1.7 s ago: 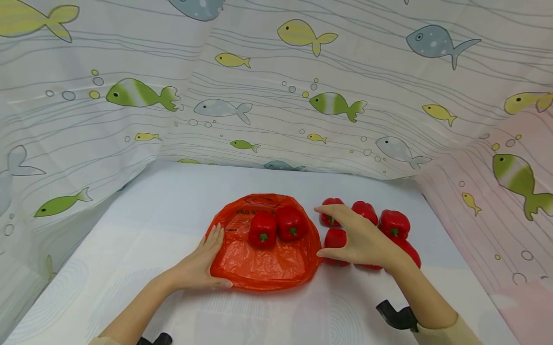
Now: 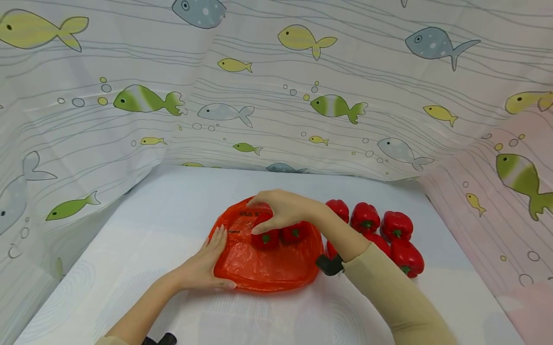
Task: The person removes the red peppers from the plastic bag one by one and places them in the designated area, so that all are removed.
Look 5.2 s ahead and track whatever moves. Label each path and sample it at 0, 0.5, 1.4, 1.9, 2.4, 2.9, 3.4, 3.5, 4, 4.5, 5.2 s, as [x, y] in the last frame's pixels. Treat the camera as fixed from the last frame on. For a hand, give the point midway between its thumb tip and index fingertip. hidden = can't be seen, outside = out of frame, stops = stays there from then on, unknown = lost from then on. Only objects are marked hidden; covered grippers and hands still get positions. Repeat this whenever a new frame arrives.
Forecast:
red bell pepper: [265, 234] [265, 234] [263, 230] [254, 216] [251, 199] [258, 196] [274, 201] [277, 201] [294, 207] [321, 217] [349, 236]
right hand: [246, 222] [243, 220] [249, 224] [239, 217] [240, 199] [246, 197] [263, 201] [267, 202] [286, 207] [315, 219] [346, 238]

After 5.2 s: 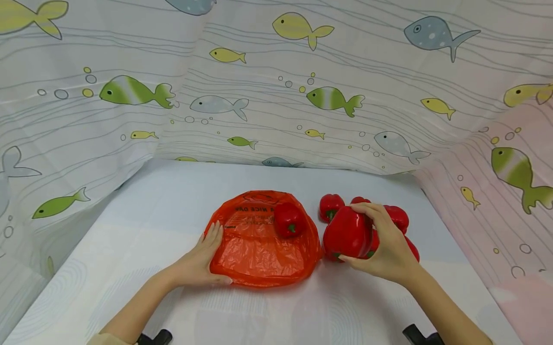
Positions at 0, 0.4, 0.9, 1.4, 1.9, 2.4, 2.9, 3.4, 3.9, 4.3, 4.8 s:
red bell pepper: [347, 234] [364, 247] [364, 281] [360, 285] stops
right hand: [343, 235] [357, 251] [353, 282] [348, 287] [350, 271] [329, 258] [315, 246] [292, 235] [273, 224] [262, 217] [252, 208]

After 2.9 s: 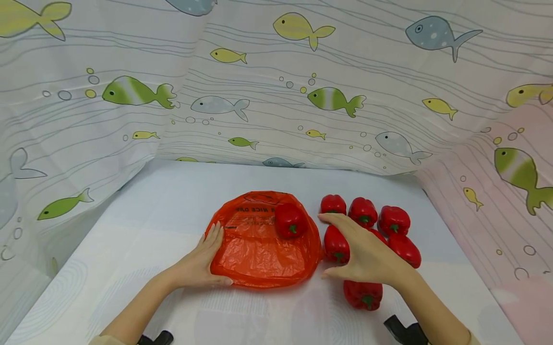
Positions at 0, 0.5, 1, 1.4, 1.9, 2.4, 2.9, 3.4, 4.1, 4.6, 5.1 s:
red bell pepper: [290, 221] [290, 221] [290, 221] [290, 221] [290, 221] [290, 221] [290, 221] [290, 229] [283, 228] [268, 207] [281, 203]
right hand: [316, 246] [293, 236] [274, 225] [263, 217] [252, 208] [253, 214] [268, 228] [273, 228] [262, 226] [252, 204] [257, 196]

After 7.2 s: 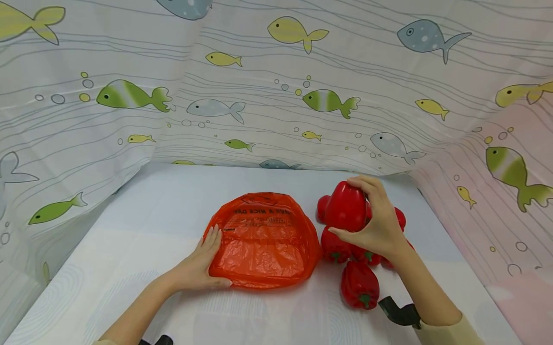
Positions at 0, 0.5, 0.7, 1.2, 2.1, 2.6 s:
red bell pepper: [346, 208] [371, 218] [381, 221] [402, 242] [396, 286] [390, 288]
right hand: [336, 204] [363, 214] [372, 218] [389, 242] [382, 289] [375, 290]

